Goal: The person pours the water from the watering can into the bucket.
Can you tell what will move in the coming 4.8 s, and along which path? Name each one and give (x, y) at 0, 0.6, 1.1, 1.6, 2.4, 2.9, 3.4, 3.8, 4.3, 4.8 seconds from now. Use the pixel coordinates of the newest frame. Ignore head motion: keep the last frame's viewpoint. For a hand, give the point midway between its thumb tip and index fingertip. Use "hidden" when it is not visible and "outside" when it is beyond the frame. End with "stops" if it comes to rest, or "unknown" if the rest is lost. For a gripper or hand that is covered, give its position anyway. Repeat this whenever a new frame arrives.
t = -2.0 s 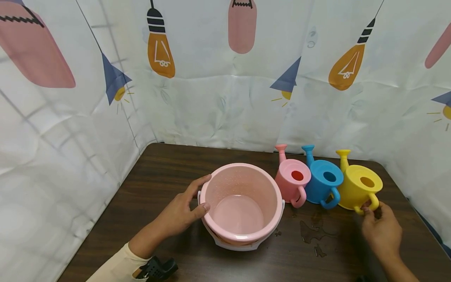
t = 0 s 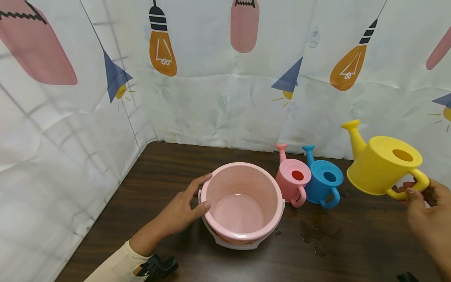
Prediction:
yellow watering can: (383, 165) (372, 168) (359, 173) (349, 177) (335, 184) (327, 187) (320, 189) (314, 190) (309, 191) (304, 191)
right hand: (411, 185) (402, 186) (390, 189) (381, 191) (368, 194) (360, 195) (353, 196) (349, 194) (343, 192) (338, 190)

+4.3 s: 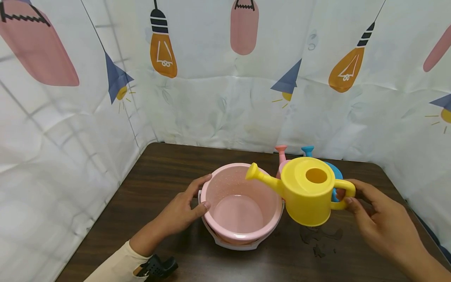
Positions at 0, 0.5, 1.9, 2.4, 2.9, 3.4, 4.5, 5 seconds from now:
yellow watering can: (308, 191) (304, 192) (298, 188) stops
right hand: (342, 192) (337, 190) (323, 180) (321, 178) (321, 178) (317, 175) (320, 176) (320, 177)

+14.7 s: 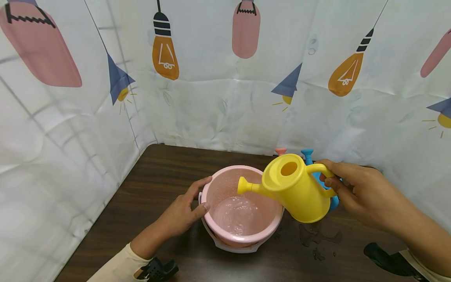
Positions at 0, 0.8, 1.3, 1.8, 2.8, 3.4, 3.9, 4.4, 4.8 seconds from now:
right hand: (317, 178) (317, 177) (317, 178) (316, 178) (317, 179) (315, 178) (315, 174) (315, 173) (311, 171)

